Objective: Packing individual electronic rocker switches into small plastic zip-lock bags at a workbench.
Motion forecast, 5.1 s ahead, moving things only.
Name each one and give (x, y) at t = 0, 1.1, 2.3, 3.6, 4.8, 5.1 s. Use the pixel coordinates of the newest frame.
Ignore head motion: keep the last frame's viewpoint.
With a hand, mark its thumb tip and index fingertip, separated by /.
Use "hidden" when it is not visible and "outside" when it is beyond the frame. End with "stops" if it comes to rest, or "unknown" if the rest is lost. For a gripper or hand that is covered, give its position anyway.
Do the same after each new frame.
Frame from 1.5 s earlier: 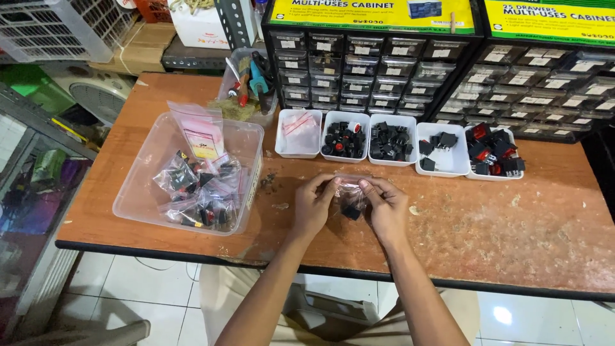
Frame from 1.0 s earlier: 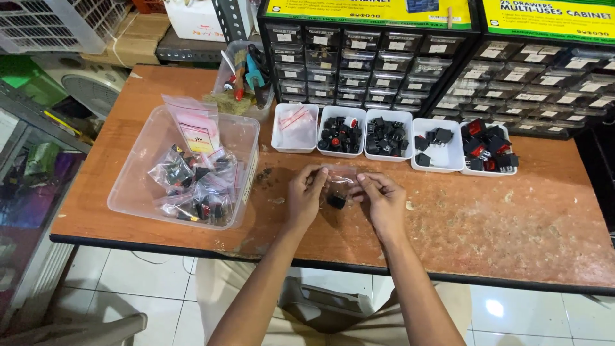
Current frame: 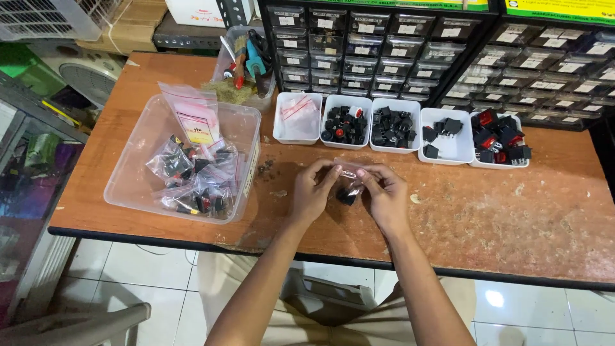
small clear zip-lock bag: hidden hidden hidden (348, 181) (341, 186) (342, 192)
left hand: (341, 167)/(340, 168) (329, 162)/(334, 163) (323, 153)/(320, 135) (341, 191)/(350, 161) (332, 171)/(330, 170) (328, 170)/(332, 170)

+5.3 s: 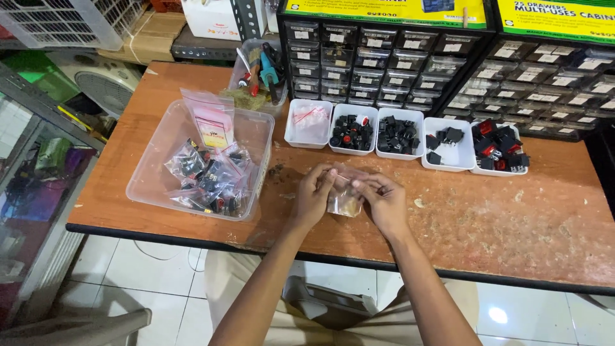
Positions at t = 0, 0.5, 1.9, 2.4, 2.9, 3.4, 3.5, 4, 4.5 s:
small clear zip-lock bag: (346, 192) (354, 186) (340, 178) (336, 171) (348, 188) (358, 169) (353, 173) (344, 182) (348, 182)
left hand: (337, 171)/(341, 170) (343, 182)/(343, 168) (320, 168)/(325, 164) (316, 164)/(321, 159) (352, 188)/(350, 179) (339, 180)/(332, 177) (354, 190)/(348, 182) (346, 185)/(344, 179) (348, 184)/(347, 185)
right hand: (355, 183)/(357, 176) (369, 181)/(359, 179) (361, 183)/(350, 182) (352, 192)/(348, 193) (357, 181)/(353, 179) (367, 175)/(369, 173) (357, 180)/(360, 178) (344, 192)/(350, 190) (351, 190)/(356, 196)

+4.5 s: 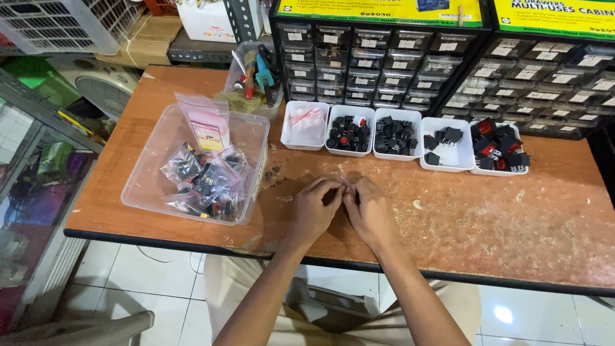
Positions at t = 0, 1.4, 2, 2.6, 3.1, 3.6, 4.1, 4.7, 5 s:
small clear zip-lock bag: (345, 184) (337, 192) (338, 188) (358, 169) stops
left hand: (345, 186)/(344, 187) (334, 178)/(338, 178) (327, 174)/(324, 182) (318, 176)/(318, 170) (332, 185)/(320, 164) (333, 190)/(335, 177) (332, 186)/(334, 179) (330, 186)/(334, 177) (331, 185)/(333, 174)
right hand: (348, 192)/(353, 198) (332, 211)/(334, 198) (349, 193)/(345, 201) (371, 176)/(364, 181) (371, 178)/(363, 197) stops

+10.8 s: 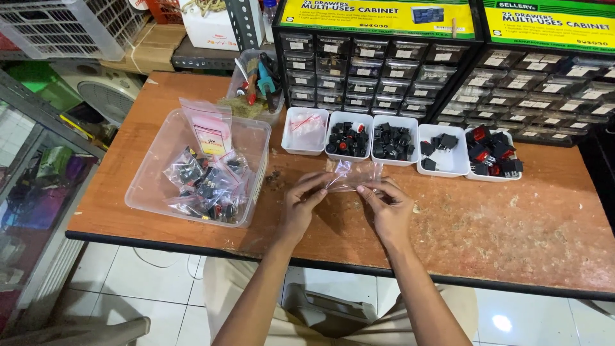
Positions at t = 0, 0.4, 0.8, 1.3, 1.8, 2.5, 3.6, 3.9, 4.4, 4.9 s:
black rocker switch: (428, 164) (428, 164) (428, 164) (428, 164) (428, 164) hidden (364, 182) (359, 185) (358, 186) (349, 181)
left hand: (326, 191)/(331, 174) (330, 190)/(330, 171) (327, 191)/(329, 174) (353, 206)/(348, 165) (364, 198)/(359, 160) (361, 187)/(352, 155) (367, 195)/(364, 161) (362, 198)/(361, 162) (354, 187)/(354, 167) (339, 173)/(344, 173)
right hand: (357, 187)/(361, 184) (358, 187)/(362, 185) (357, 187)/(361, 185) (361, 185)/(356, 189) (365, 189)/(361, 183) (428, 156)/(435, 148) (371, 185)/(373, 177) (358, 195)/(359, 179) (370, 184)/(364, 178) (359, 181)/(360, 173)

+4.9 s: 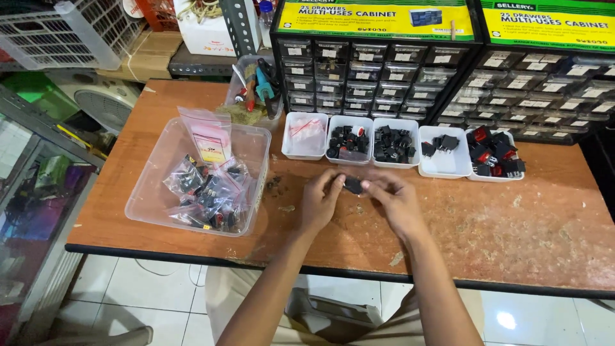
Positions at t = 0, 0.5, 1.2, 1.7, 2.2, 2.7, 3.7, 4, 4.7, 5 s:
small clear zip-lock bag: (354, 171) (362, 171) (351, 166) (351, 167) (354, 173) (358, 182) (363, 184) (359, 186) (354, 172) (353, 170)
black rocker switch: (353, 185) (363, 186) (353, 182) (355, 182) (355, 189) (356, 194) (365, 190) (362, 193) (355, 185) (353, 184)
left hand: (342, 178)/(347, 178) (356, 191)/(352, 175) (346, 181)/(337, 168) (346, 182)/(338, 169) (351, 185)/(343, 171) (358, 189)/(355, 182) (347, 195)/(352, 183) (354, 199)/(347, 180) (345, 188)/(346, 165) (341, 192)/(343, 170)
right hand: (363, 186)/(364, 178) (369, 179)/(369, 172) (363, 192)/(364, 183) (370, 185)/(369, 172) (363, 192)/(361, 183) (353, 196)/(353, 186) (373, 177)/(371, 174) (370, 177)/(366, 174) (367, 188)/(369, 176) (365, 191)/(369, 176)

